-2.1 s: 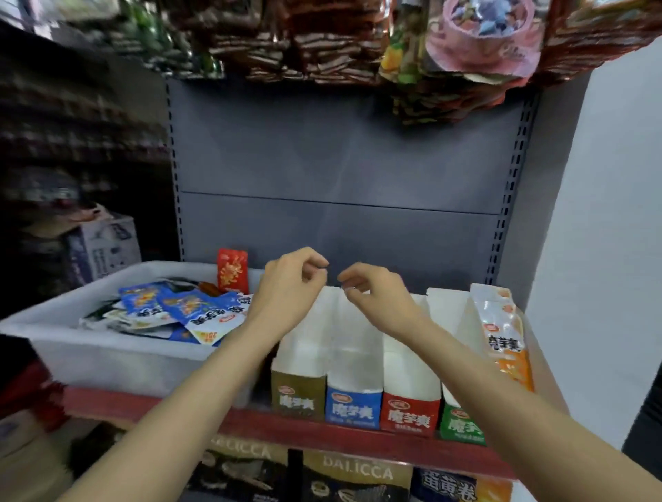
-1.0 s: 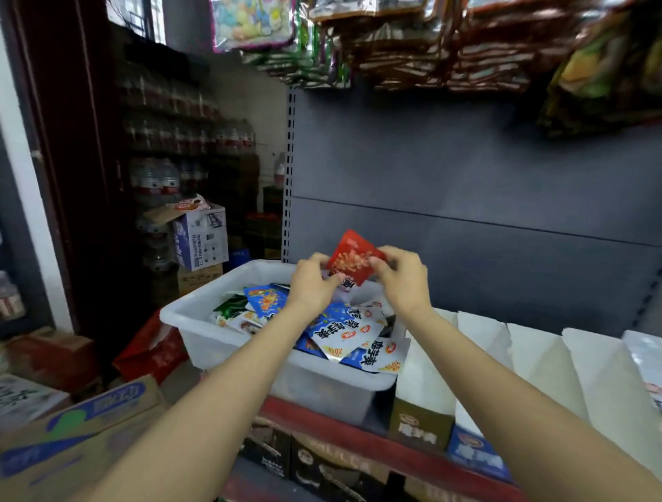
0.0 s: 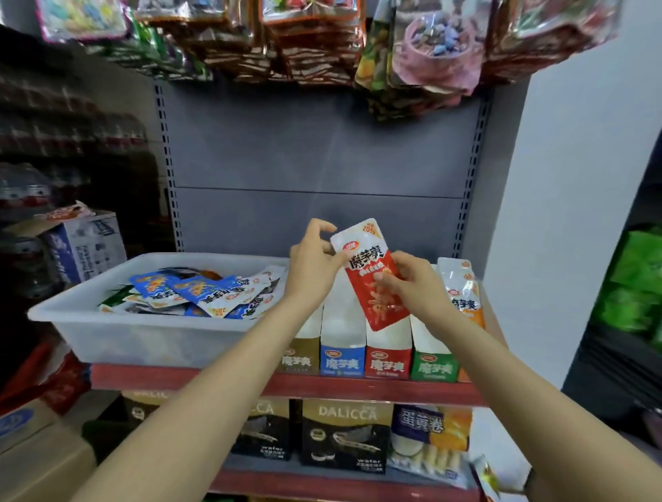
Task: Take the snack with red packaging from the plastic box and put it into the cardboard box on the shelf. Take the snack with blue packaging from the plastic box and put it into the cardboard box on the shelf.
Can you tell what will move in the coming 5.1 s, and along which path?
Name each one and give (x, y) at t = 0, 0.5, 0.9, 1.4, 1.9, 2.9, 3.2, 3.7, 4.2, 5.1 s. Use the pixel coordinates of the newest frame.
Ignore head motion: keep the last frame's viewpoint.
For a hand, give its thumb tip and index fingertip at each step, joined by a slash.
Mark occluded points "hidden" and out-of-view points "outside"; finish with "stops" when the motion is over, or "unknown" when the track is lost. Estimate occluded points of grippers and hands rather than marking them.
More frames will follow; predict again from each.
red snack packet: (370, 274) (395, 259) (384, 292) (384, 294) (376, 296) stops
blue snack packet: (212, 294) (212, 294) (212, 294) (212, 294) (212, 294) (214, 278) (240, 262) (360, 247) (351, 281) (346, 293)
left hand: (352, 245)/(337, 228) (373, 286)/(361, 251) (373, 295)/(369, 265) (374, 294)/(369, 264) (347, 263)/(348, 252) (209, 300)/(203, 273) (235, 288)/(223, 244) (320, 276)/(319, 253) (328, 268)/(335, 265) (331, 273)/(330, 254)
right hand: (374, 268)/(373, 267) (392, 263)/(414, 214) (389, 266)/(385, 259) (385, 264)/(383, 263) (368, 264)/(364, 254) (225, 292)/(235, 264) (265, 262)/(259, 246) (376, 240)/(378, 237) (358, 260)/(357, 258) (354, 260)/(347, 257)

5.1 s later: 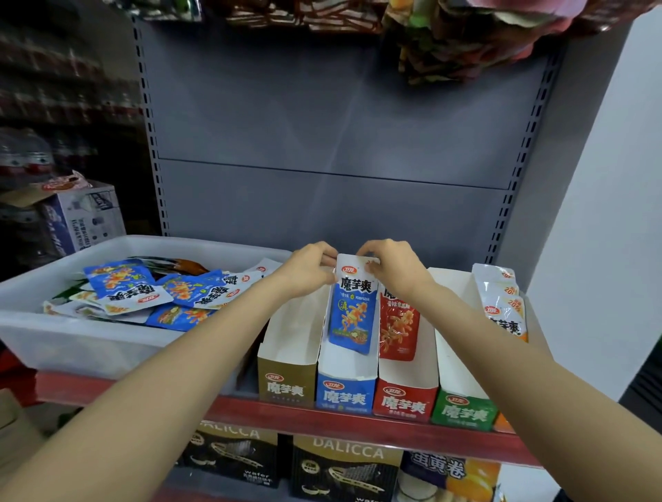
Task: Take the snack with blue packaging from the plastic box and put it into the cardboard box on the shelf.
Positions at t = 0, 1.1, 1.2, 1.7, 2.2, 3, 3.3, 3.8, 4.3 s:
blue snack packet: (354, 303) (341, 308) (341, 308) (341, 308) (341, 308) hidden hidden hidden hidden
blue snack packet: (126, 286) (119, 276) (127, 276) (258, 241) (390, 246) (348, 307) (350, 305) (339, 312) (339, 312)
left hand: (337, 276)/(337, 251) (127, 291)/(117, 295) (108, 268)/(109, 261) (243, 224)/(257, 231) (338, 284)/(335, 258) (331, 282)/(332, 259) (329, 282)/(331, 259) (242, 275)/(246, 260) (200, 309)/(197, 277)
right hand: (367, 261)/(357, 256) (172, 307)/(189, 298) (168, 301)/(177, 278) (292, 239)/(281, 242) (419, 239)/(409, 241) (362, 282)/(354, 255) (373, 262)/(360, 252) (272, 286)/(266, 262) (218, 293)/(225, 270)

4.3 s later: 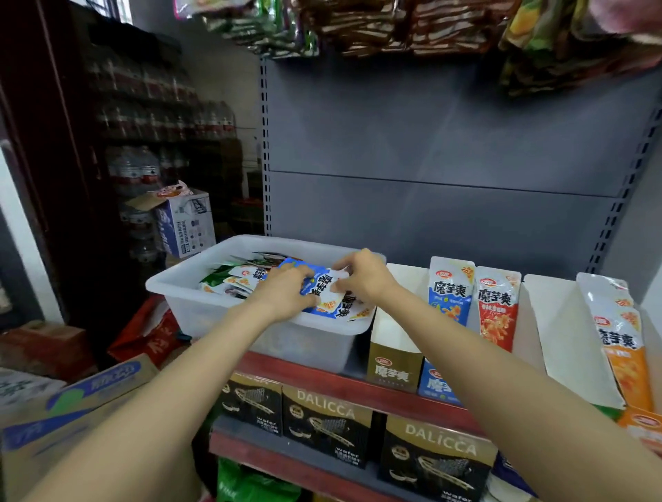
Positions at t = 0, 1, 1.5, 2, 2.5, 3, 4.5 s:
blue snack packet: (319, 285) (469, 261) (455, 309) (456, 309) (453, 292) (453, 292) hidden
blue snack packet: (341, 304) (341, 304) (341, 304) (341, 304) (333, 299) (345, 272) (457, 316)
left hand: (318, 298)/(312, 272) (433, 285)/(422, 265) (433, 303)/(427, 283) (408, 281)/(411, 263) (330, 309)/(325, 285) (334, 270)/(324, 259) (420, 284)/(420, 277)
right hand: (332, 285)/(334, 267) (493, 244)/(490, 244) (469, 279)/(458, 258) (450, 274)/(442, 246) (334, 302)/(349, 292) (363, 257)/(366, 256) (448, 282)/(443, 253)

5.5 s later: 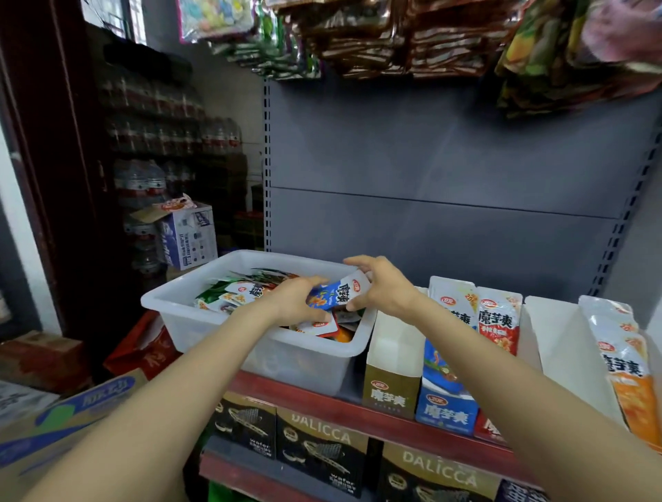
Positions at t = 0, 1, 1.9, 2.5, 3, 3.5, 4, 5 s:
blue snack packet: (339, 292) (464, 336) (452, 341) (452, 341) (452, 341) (452, 341) hidden hidden
blue snack packet: hidden (311, 306) (311, 306) (310, 302) (358, 283) (489, 277) (453, 340) (450, 340)
left hand: (332, 319)/(328, 280) (429, 329)/(423, 314) (383, 286)/(386, 273) (311, 328)/(304, 314) (337, 287)/(333, 273) (422, 290)/(406, 272) (430, 327)/(425, 310) (314, 323)/(308, 303)
right hand: (346, 311)/(344, 259) (465, 303)/(467, 291) (413, 291)/(407, 269) (311, 322)/(325, 304) (373, 256)/(380, 242) (506, 257)/(510, 266) (451, 297)/(442, 273) (315, 314)/(328, 287)

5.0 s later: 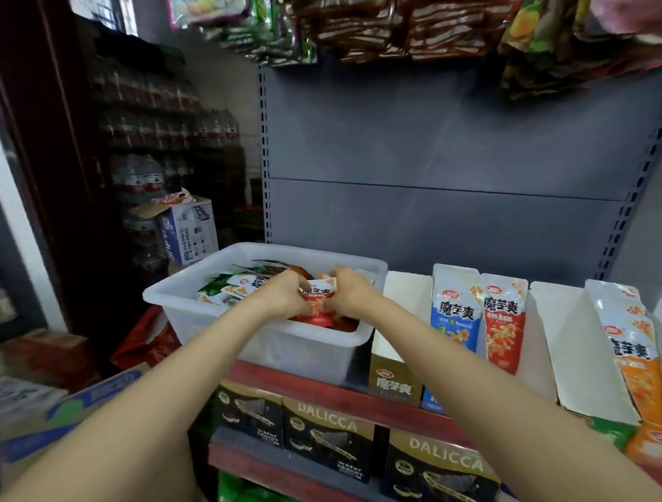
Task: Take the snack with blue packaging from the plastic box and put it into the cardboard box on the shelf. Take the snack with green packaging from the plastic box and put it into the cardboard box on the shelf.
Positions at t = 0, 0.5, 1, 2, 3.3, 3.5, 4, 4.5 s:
red snack packet: (319, 300) (385, 266) (557, 280) (505, 328) (502, 317) stops
orange snack packet: hidden hidden (341, 288) (341, 288) (329, 274) (338, 256) (541, 275) outside
left hand: (316, 314)/(310, 294) (388, 275)/(372, 248) (490, 292)/(483, 254) (478, 306)/(473, 255) (309, 262)/(310, 268) (313, 235)/(317, 244) (525, 305)/(516, 261) outside/(657, 306)
right hand: (317, 305)/(329, 278) (398, 276)/(397, 245) (551, 277)/(571, 258) (511, 283)/(508, 272) (347, 266)/(340, 271) (342, 243)/(361, 217) (543, 254)/(555, 248) outside

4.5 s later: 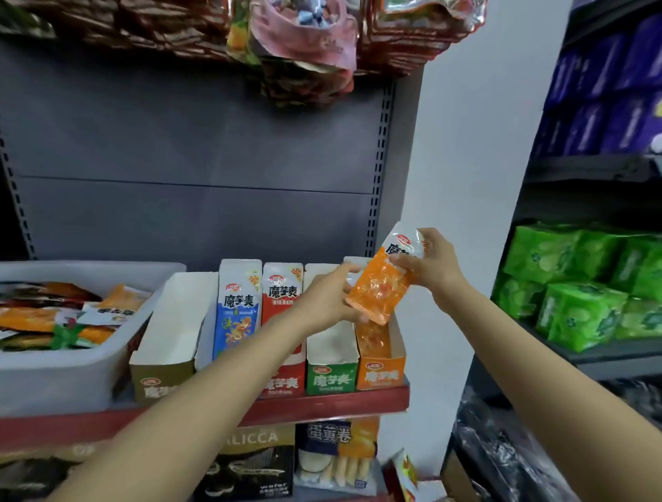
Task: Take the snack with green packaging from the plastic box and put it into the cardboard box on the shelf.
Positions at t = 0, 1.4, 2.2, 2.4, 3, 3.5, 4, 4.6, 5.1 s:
orange snack packet: (386, 274) (370, 324) (370, 324) (370, 324) (370, 324) (370, 324) hidden hidden hidden
orange snack packet: (116, 305) (116, 305) (104, 307) (103, 283) (286, 270) (388, 284) (374, 317) (374, 323) (374, 323)
left hand: (372, 319)/(367, 271) (236, 264)/(243, 259) (85, 328)/(94, 310) (85, 297)/(83, 279) (280, 282)/(271, 279) (345, 301)/(342, 287) (355, 315)/(349, 296) (320, 285)/(324, 281) (68, 297)/(77, 292)
right hand: (388, 255)/(406, 236) (270, 273)/(264, 259) (112, 307)/(122, 315) (114, 256)/(107, 261) (302, 244)/(311, 234) (403, 256)/(409, 245) (376, 292)/(377, 278) (344, 286)/(342, 271) (107, 298)/(115, 281)

